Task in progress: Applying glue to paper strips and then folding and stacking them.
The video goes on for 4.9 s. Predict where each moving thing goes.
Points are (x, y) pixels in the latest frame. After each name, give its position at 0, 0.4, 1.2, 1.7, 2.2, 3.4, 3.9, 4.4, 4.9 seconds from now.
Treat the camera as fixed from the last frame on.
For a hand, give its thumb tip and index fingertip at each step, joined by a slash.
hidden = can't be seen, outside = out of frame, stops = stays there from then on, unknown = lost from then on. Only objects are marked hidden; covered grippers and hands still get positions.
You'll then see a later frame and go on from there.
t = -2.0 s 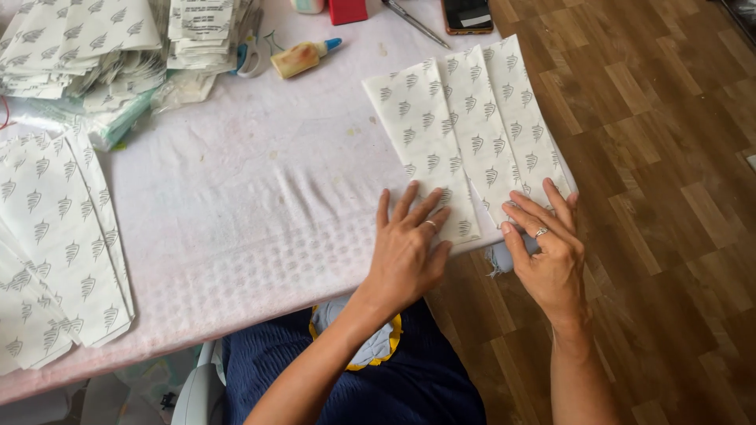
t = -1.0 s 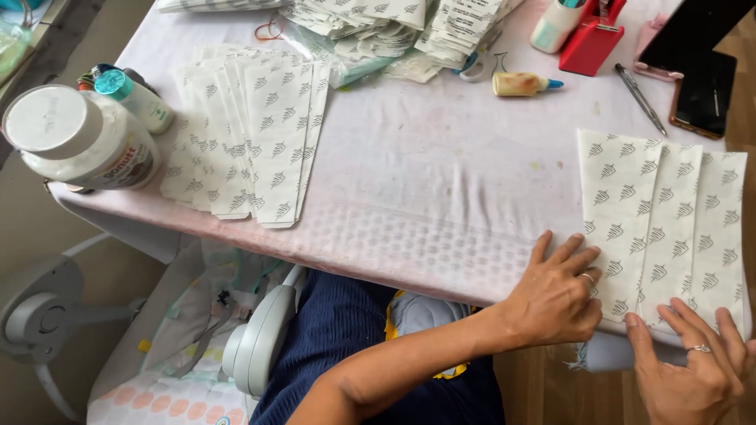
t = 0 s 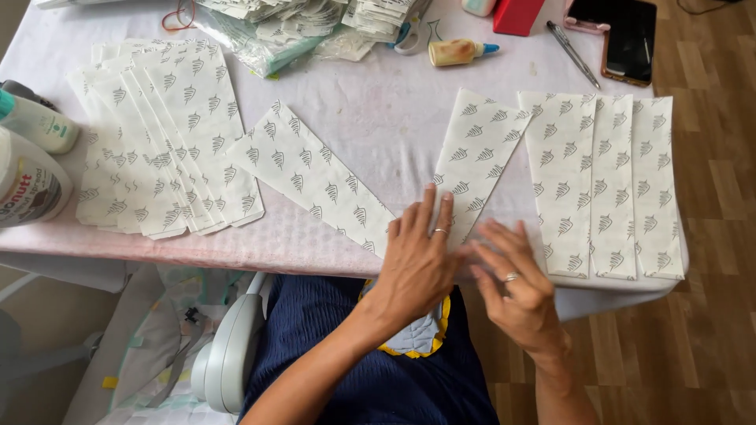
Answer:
patterned paper strip: (476, 159) (479, 170) (457, 170) (459, 165) (459, 170) (511, 171) (522, 173) stops
patterned paper strip: (310, 177) (280, 160) (293, 169) (293, 169) (293, 169) (295, 161) (474, 162) stops
left hand: (468, 248)/(448, 196) (373, 239)/(379, 222) (459, 275)/(457, 266) (457, 262)/(457, 259) (444, 267)/(454, 255) (355, 221)/(354, 193) (487, 249)/(494, 222) (478, 277)/(474, 263) (479, 269)/(472, 264)
right hand: (474, 266)/(471, 244) (454, 279)/(459, 247) (467, 276)/(470, 271) (467, 263)/(474, 264) (470, 263)/(474, 259) (532, 266)/(535, 252) (509, 263)/(517, 246) (481, 278)/(486, 266) (488, 267)/(491, 267)

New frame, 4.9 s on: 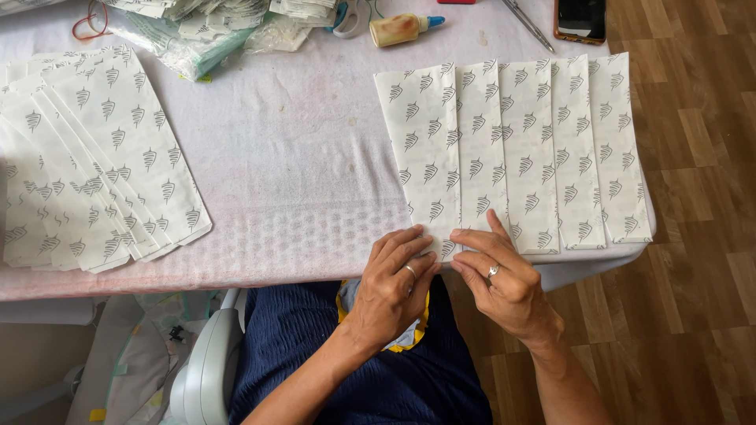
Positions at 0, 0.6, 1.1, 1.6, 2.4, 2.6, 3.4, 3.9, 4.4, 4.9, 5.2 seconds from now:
patterned paper strip: (138, 144) (138, 144) (331, 165) (386, 158) (379, 155) (379, 153) (387, 161) stops
patterned paper strip: hidden hidden (117, 151) (117, 151) (117, 151) (117, 151) (210, 160) (327, 160) (322, 162) (326, 162) (319, 166)
left hand: (441, 261)/(434, 257) (291, 230)/(299, 197) (407, 289)/(358, 234) (408, 274)/(388, 223) (390, 260)/(385, 257) (380, 253)/(382, 254) (328, 275)/(262, 235) (383, 276)/(349, 225) (341, 276)/(332, 262) (336, 258)/(335, 255) (302, 261)/(316, 244)
right hand: (451, 258)/(453, 258) (454, 254)/(445, 243) (457, 254)/(438, 243) (445, 257)/(425, 240) (397, 259)/(403, 256) (400, 257)/(404, 255) (404, 261)/(393, 245) (407, 258)/(393, 240) (348, 273)/(351, 267) (349, 262)/(355, 259) (352, 263)/(347, 255)

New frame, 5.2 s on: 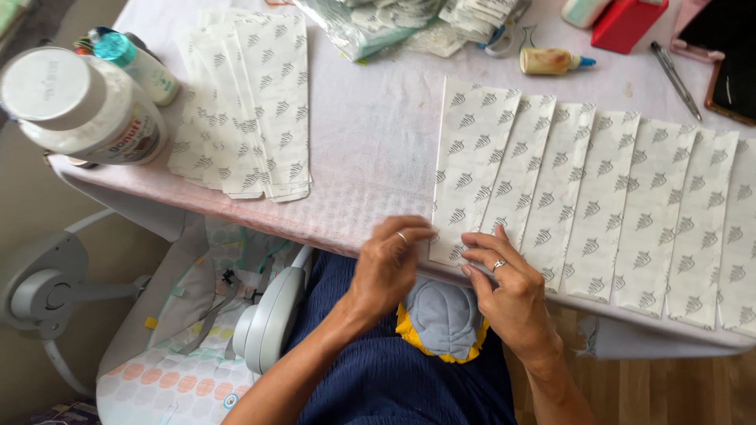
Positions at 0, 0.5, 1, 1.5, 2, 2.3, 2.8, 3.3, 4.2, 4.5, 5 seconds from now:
patterned paper strip: (278, 104) (337, 124) (426, 149) (426, 151) (424, 153) (425, 151) (422, 159) stops
patterned paper strip: hidden (270, 110) (270, 110) (270, 110) (270, 110) (270, 110) (270, 110) (270, 110) (265, 101) (354, 144) (368, 144)
left hand: (411, 246)/(433, 234) (409, 246)/(380, 204) (437, 261)/(427, 230) (403, 261)/(404, 241) (400, 252)/(402, 247) (403, 245)/(402, 239) (385, 246)/(406, 236) (402, 250)/(410, 235) (326, 196)/(307, 165) (370, 251)/(365, 224) (372, 246)/(367, 223)
right hand: (463, 262)/(462, 253) (470, 266)/(447, 250) (471, 266)/(448, 251) (407, 263)/(413, 242) (410, 259)/(416, 256) (413, 249)/(422, 250) (447, 261)/(446, 246) (446, 253)/(448, 242) (416, 255)/(418, 244) (416, 253)/(417, 244) (416, 251)/(415, 234)

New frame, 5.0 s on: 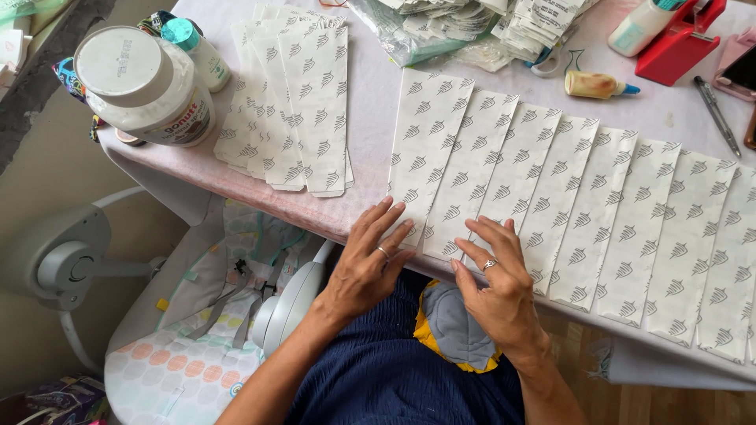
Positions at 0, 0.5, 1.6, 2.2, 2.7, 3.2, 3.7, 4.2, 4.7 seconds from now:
patterned paper strip: (319, 106) (319, 106) (319, 106) (264, 74) (365, 108) (382, 130) (368, 141) (360, 135) (364, 135)
pile of patterned paper strips: (286, 103) (286, 103) (286, 103) (276, 73) (270, 85) stops
left hand: (411, 248)/(412, 225) (392, 245)/(393, 235) (375, 221)/(389, 221) (276, 153)/(268, 135) (364, 190)/(355, 172) (378, 208)/(378, 199) (342, 221)/(344, 215) (342, 230)/(344, 223) (343, 231)/(342, 229)
right hand: (455, 257)/(457, 240) (399, 251)/(406, 242) (409, 246)/(410, 240) (408, 245)/(408, 240) (408, 247)/(407, 238) (406, 247)/(403, 235) (391, 237)/(386, 229) (351, 237)/(358, 231) (355, 232)/(360, 234)

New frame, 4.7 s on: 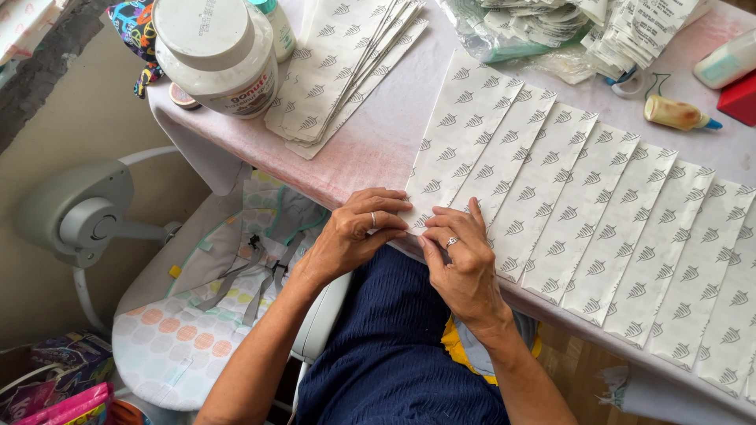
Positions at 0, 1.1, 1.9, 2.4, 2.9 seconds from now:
patterned paper strip: hidden hidden (391, 70) (423, 108) (417, 112)
left hand: (407, 231)/(405, 230) (396, 211)/(409, 211) (355, 138)/(361, 129) (408, 205)/(398, 175) (359, 204)/(360, 197)
right hand: (418, 234)/(424, 237) (424, 234)/(428, 232) (424, 233)/(422, 221) (423, 236)/(420, 216) (372, 217)/(381, 209)

